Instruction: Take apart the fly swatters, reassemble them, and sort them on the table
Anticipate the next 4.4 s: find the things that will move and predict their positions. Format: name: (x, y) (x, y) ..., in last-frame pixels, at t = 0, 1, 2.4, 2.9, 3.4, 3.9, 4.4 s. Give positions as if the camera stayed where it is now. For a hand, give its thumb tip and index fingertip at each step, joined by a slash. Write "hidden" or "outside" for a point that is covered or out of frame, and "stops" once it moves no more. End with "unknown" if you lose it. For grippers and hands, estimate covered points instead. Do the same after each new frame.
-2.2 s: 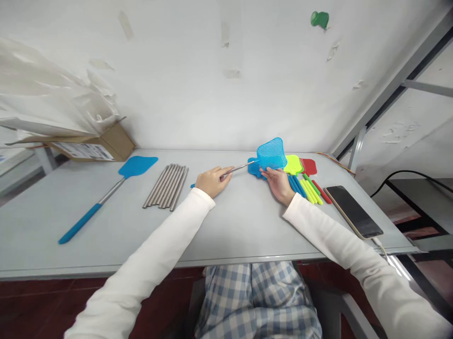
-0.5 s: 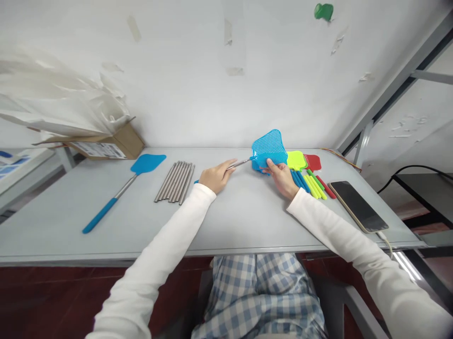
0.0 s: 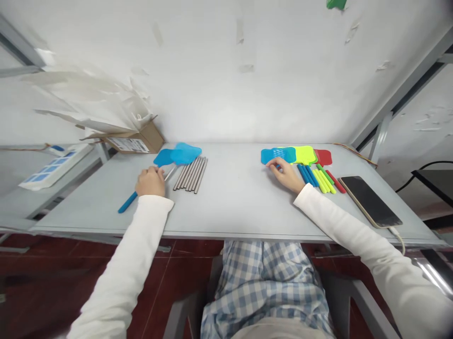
metal rod with blue grip: (164, 180) (157, 188) stops
metal rod: hidden hidden (240, 162) (241, 163) (228, 148) (249, 148) (259, 163)
blue handle grip: hidden hidden (271, 167) (267, 167) (253, 167) (235, 164) (221, 172)
blue swatter head: hidden hidden hidden hidden (277, 156) (276, 156) (294, 132)
left hand: (164, 170)/(162, 171) (184, 173)/(183, 172) (244, 164)/(240, 161) (251, 165)/(246, 163) (239, 151)/(237, 155) (244, 157)/(243, 157) (253, 167)/(254, 163)
right hand: (271, 165)/(267, 167) (278, 164)/(274, 164) (274, 169)/(274, 168) (269, 170)/(269, 169) (273, 161)/(270, 157) (275, 161)/(276, 153) (302, 142)/(304, 145)

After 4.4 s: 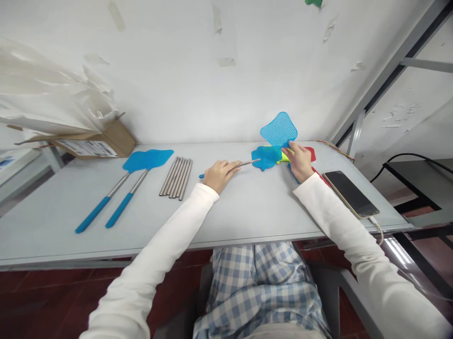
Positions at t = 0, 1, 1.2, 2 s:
metal rod: (246, 163) (247, 162) (249, 161) (236, 155)
blue handle grip: (205, 175) (204, 177) (203, 178) (192, 181)
blue swatter head: (279, 130) (278, 147) (279, 148) (266, 132)
left hand: (240, 168)/(240, 164) (238, 168)/(240, 163) (239, 169)/(242, 162) (228, 161)/(229, 153)
right hand: (288, 140)/(290, 143) (265, 155)/(269, 154) (263, 156)/(268, 158) (261, 158)/(262, 158)

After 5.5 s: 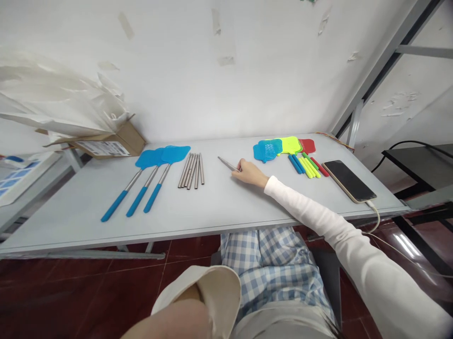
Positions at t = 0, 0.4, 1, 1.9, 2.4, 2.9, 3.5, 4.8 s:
metal rod: (228, 165) (248, 167) (245, 154) (239, 156) (237, 151) (235, 151) (230, 144) (256, 155)
blue handle grip: hidden hidden hidden (274, 161) (273, 153) (264, 153) (234, 174) (217, 175)
blue swatter head: hidden hidden hidden hidden hidden hidden (263, 149) (278, 132)
right hand: (234, 173)/(237, 170) (261, 164)/(263, 166) (254, 166)/(254, 164) (273, 163)/(268, 160) (273, 156)/(268, 154) (266, 156)/(260, 149) (263, 148)/(262, 147) (271, 146)/(274, 142)

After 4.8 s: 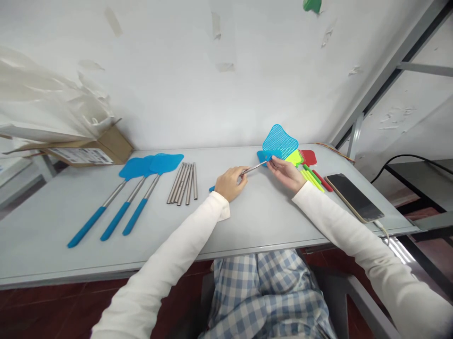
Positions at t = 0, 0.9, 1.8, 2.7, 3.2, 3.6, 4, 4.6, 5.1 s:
metal rod: (256, 167) (257, 167) (256, 168) (149, 169) (160, 180) (166, 184) stops
blue handle grip: (213, 188) (213, 189) (214, 191) hidden hidden hidden (150, 212) stops
blue swatter head: (280, 143) (279, 144) (283, 149) (168, 138) (170, 159) (179, 161) stops
metal rod: hidden hidden hidden hidden hidden hidden (198, 171) (232, 178) (238, 170)
left hand: (243, 176)/(249, 169) (245, 175)/(250, 168) (244, 176)/(252, 168) (152, 177)/(153, 173) (158, 187)/(156, 182) (168, 184)/(165, 176) (208, 183)/(203, 179) (233, 178)/(234, 175) (242, 174)/(239, 168)
right hand: (272, 158)/(276, 154) (271, 157)/(276, 155) (265, 163)/(272, 161) (262, 167)/(264, 168) (262, 169)/(265, 169) (261, 172)/(264, 170) (269, 169)/(268, 168) (285, 167)/(288, 165) (287, 166)/(286, 167)

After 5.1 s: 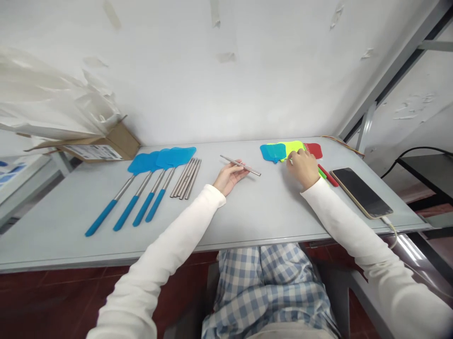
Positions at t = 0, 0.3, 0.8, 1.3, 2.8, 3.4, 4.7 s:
metal rod: (240, 165) (239, 165) (237, 165) (235, 164) hidden (258, 162) (257, 160)
blue handle grip: hidden hidden (276, 174) (268, 170) hidden (240, 171) (237, 173)
blue swatter head: (273, 152) (273, 152) (273, 152) (273, 152) (270, 146) (284, 139) (284, 139)
right hand: (291, 161)/(289, 161) (280, 172)/(274, 166) (276, 175)/(277, 173) (269, 171)/(267, 169) (273, 153)/(272, 150) (282, 147)/(288, 146) (273, 153)/(277, 152)

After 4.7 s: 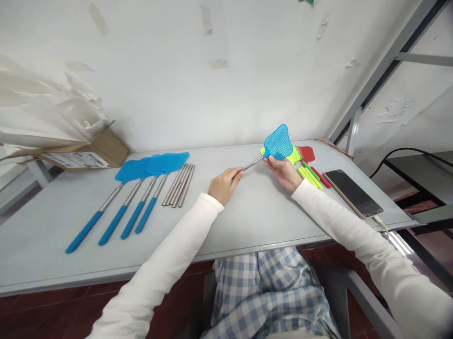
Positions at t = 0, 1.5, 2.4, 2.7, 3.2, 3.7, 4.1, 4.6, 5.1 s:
metal rod: (252, 164) (250, 167) (246, 168) (248, 172) (245, 170) (241, 171) (162, 161) (163, 177) (177, 178)
blue handle grip: (233, 178) (206, 191) (195, 184) (193, 184) (192, 185) (194, 185) (152, 180) hidden hidden
blue swatter head: (278, 143) (279, 147) (278, 158) (277, 160) (277, 160) (276, 159) (178, 127) (172, 155) (192, 159)
left hand: (241, 173)/(244, 170) (239, 174)/(241, 170) (236, 174)/(235, 169) (238, 176)/(236, 172) (237, 175)/(235, 171) (237, 176)/(236, 173) (162, 175)/(161, 168) (161, 191)/(162, 180) (170, 189)/(175, 180)
right hand: (267, 157)/(271, 155) (265, 160)/(269, 161) (275, 157)/(272, 156) (273, 160)/(272, 155) (271, 158)/(272, 156) (271, 158)/(270, 156) (276, 153)/(268, 155) (268, 163)/(264, 165) (267, 164)/(263, 167)

